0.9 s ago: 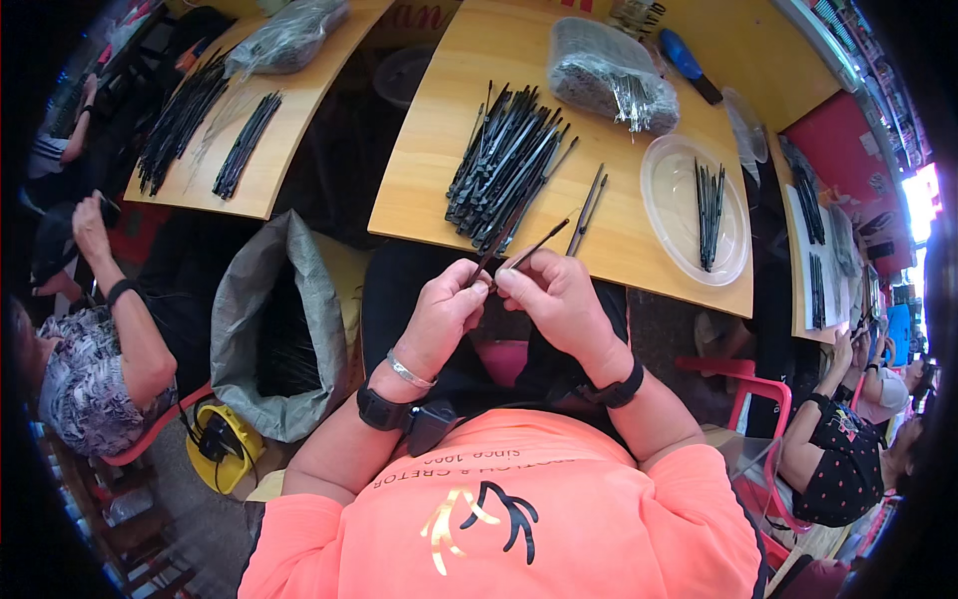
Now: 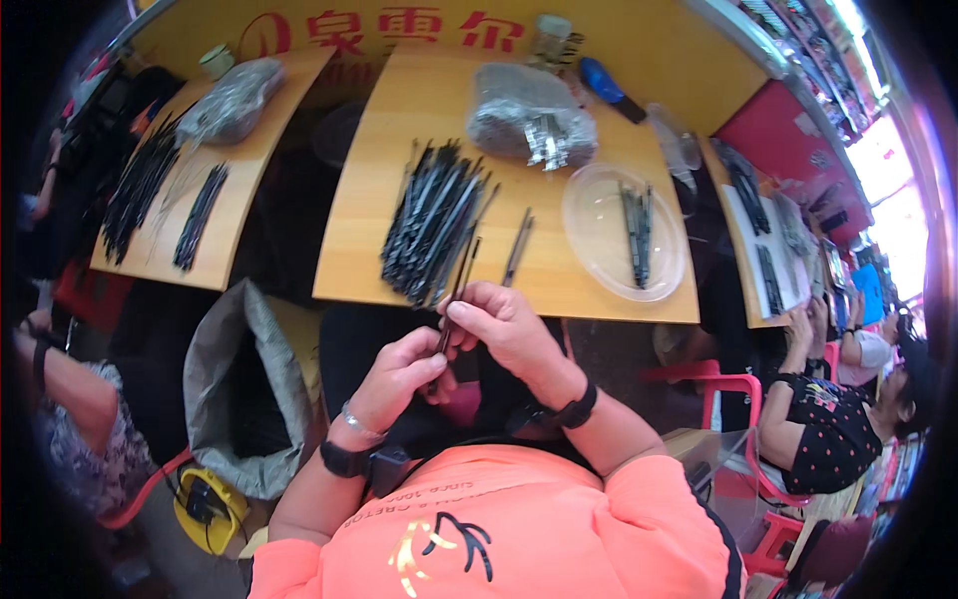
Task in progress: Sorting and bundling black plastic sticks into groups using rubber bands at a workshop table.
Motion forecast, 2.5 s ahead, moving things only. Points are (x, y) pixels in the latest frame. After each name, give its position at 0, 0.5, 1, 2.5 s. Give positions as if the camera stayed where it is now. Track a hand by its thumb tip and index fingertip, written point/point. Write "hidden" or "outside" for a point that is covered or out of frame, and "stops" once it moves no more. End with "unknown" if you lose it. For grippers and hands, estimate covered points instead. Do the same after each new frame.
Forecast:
pair of black plastic sticks: (455, 299) (668, 204) (646, 227) (642, 234)
pair of black plastic sticks: (516, 252) (516, 252) (516, 252) (483, 312)
left hand: (442, 358)/(449, 358) (422, 341)/(433, 345) (418, 339)/(429, 343) (457, 365)/(464, 365)
right hand: (455, 306)/(442, 313) (663, 205)/(661, 217) (645, 225)/(651, 222) (482, 352)/(482, 341)

